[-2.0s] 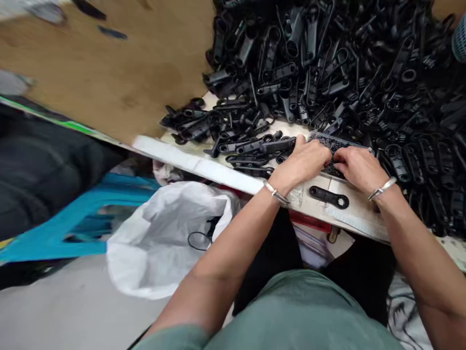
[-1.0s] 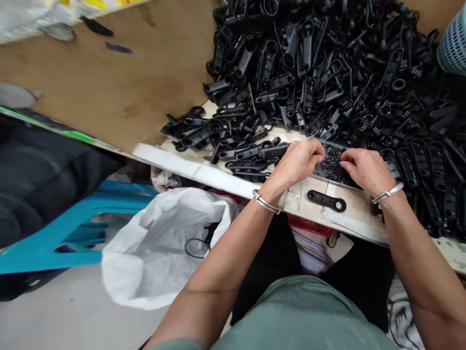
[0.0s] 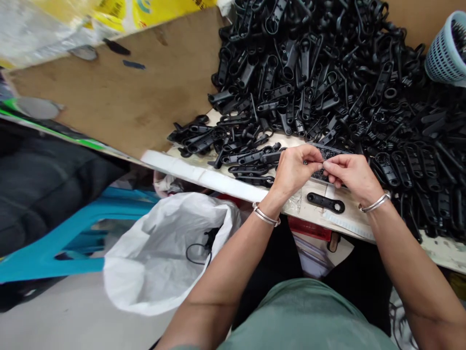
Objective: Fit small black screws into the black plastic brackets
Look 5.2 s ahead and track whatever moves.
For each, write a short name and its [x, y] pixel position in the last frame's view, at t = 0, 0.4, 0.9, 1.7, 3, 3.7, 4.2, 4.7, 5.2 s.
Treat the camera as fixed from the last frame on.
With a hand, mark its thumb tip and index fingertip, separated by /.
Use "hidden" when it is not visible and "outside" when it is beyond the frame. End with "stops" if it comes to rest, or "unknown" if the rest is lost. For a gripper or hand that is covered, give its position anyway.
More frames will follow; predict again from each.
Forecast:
small black screw: hidden hidden hidden [342, 178] [341, 186] [337, 187] [337, 196] [344, 208] [334, 205]
left hand: [252, 167]/[253, 164] [244, 160]/[241, 156] [253, 174]/[249, 168] [271, 182]/[264, 172] [273, 187]/[262, 173] [269, 190]/[266, 179] [260, 200]/[268, 182] [252, 210]/[258, 210] [253, 212]/[256, 217]
right hand: [248, 164]/[256, 173] [256, 165]/[248, 163] [286, 174]/[285, 175] [275, 182]/[272, 183] [271, 192]/[276, 184] [270, 193]/[269, 190] [277, 193]/[276, 194] [285, 212]/[283, 211] [277, 209]/[273, 212]

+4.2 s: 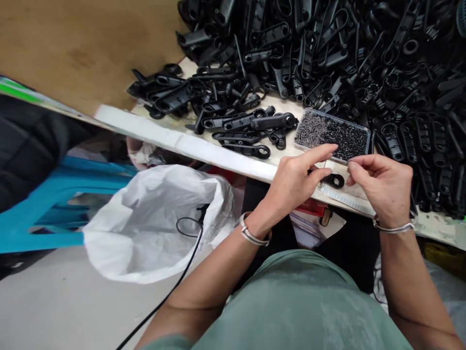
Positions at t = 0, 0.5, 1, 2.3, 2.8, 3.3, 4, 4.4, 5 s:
black plastic bracket: [328, 178] [328, 179] [325, 180] [318, 179] [341, 178] [357, 192] hidden hidden hidden
black plastic bracket: [275, 122] [275, 122] [275, 122] [275, 122] [275, 122] [275, 122] [275, 122] [287, 116] [305, 118]
small black screw: [348, 168] [349, 183] [339, 180] hidden hidden hidden hidden hidden hidden
left hand: [261, 173]/[272, 153] [251, 185]/[256, 185] [252, 187]/[255, 192] [247, 183]/[250, 195] [260, 187]/[262, 192] [263, 198]/[268, 201] [218, 156]/[226, 150] [204, 134]/[207, 136] [223, 120]/[226, 124]
right hand: [280, 165]/[278, 167] [285, 187]/[282, 187] [277, 185]/[272, 187] [275, 182]/[271, 185] [278, 184]/[288, 168] [276, 185]/[277, 179] [419, 128]/[421, 113] unknown

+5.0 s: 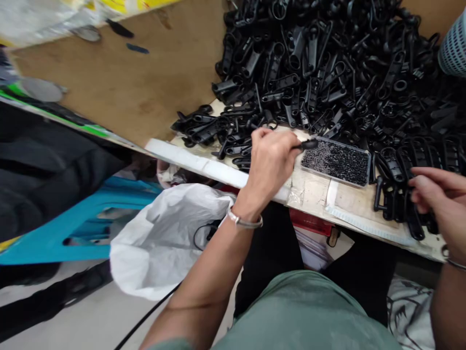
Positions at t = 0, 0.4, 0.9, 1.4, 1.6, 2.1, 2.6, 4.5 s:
black plastic bracket: [302, 146] [332, 198] [324, 198] [334, 200] [333, 200] [334, 202] [331, 197] [327, 192]
left hand: [231, 148]/[234, 151] [260, 198]/[261, 196] [257, 203]/[263, 194] [271, 206]/[272, 202] [270, 207]/[274, 199] [269, 205]/[278, 196] [264, 202]/[267, 196] [257, 154]/[264, 154]
right hand: [346, 180]/[345, 171] [289, 175]/[284, 172] [283, 171]/[279, 171] [274, 199]/[278, 189] [275, 202]/[274, 192] [278, 206]/[271, 194] [290, 186]/[288, 181] [265, 169]/[268, 166]

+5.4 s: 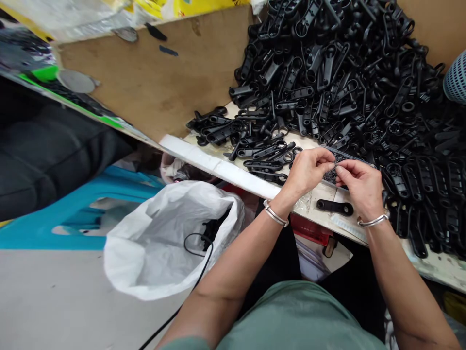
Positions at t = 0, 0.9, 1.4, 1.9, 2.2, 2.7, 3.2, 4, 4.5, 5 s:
left hand: [263, 167]/[266, 165] [263, 158]/[269, 154] [266, 167]/[270, 161] [267, 169]/[273, 158] [269, 170]/[269, 161] [263, 170]/[273, 163] [264, 169]/[272, 161] [263, 171]/[277, 161] [265, 169]/[278, 153] [269, 170]/[279, 163]
right hand: [267, 169]/[267, 168] [267, 166]/[268, 169] [270, 166]/[271, 172] [273, 168]/[273, 173] [270, 171]/[272, 175] [273, 169]/[272, 172] [272, 170]/[270, 172] [270, 172]/[269, 173] [272, 168]/[271, 175] [273, 168]/[272, 177]

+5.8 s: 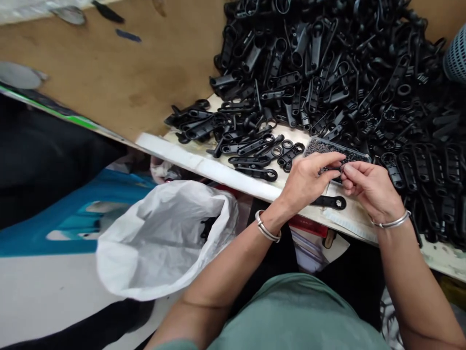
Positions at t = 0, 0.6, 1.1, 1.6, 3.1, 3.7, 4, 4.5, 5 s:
small black screw: [341, 169] [352, 191] [361, 200] [360, 201] [330, 196] [347, 206] [346, 207] [345, 208] [335, 203]
left hand: [265, 172]/[274, 159] [268, 182]/[275, 173] [276, 192]/[276, 174] [278, 195]/[279, 174] [283, 201]/[284, 180] [279, 200]/[278, 179] [278, 201]/[278, 181] [277, 203]/[279, 182] [271, 198]/[275, 180]
right hand: [272, 169]/[273, 174] [281, 188]/[277, 184] [285, 197]/[289, 190] [288, 199]/[288, 192] [288, 201]/[288, 197] [284, 200]/[281, 199] [285, 203]/[279, 203] [281, 204]/[280, 201] [279, 198]/[272, 201]

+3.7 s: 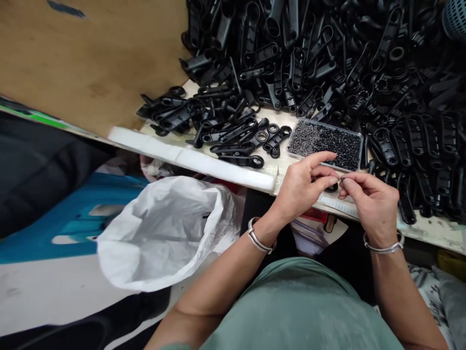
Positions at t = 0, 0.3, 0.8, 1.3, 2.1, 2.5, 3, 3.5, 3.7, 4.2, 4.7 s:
black plastic bracket: [329, 187] [329, 187] [329, 187] [329, 187] [319, 183] [317, 183] [320, 182] [300, 173] [315, 178] [351, 210] [379, 230]
small black screw: [340, 180] [338, 181] [338, 182] [326, 178] [328, 186] hidden hidden hidden hidden hidden hidden
left hand: [268, 180]/[267, 158] [267, 182]/[267, 161] [267, 184]/[268, 162] [260, 179]/[264, 160] [250, 192]/[253, 198] [249, 191]/[252, 198] [249, 194]/[258, 197] [252, 199]/[257, 198] [250, 198]/[262, 195] [243, 201]/[273, 195] [254, 201]/[278, 198]
right hand: [274, 180]/[271, 179] [275, 183]/[268, 183] [271, 184]/[270, 182] [268, 178]/[261, 182] [273, 191]/[268, 194] [264, 191]/[264, 195] [267, 190]/[268, 198] unknown

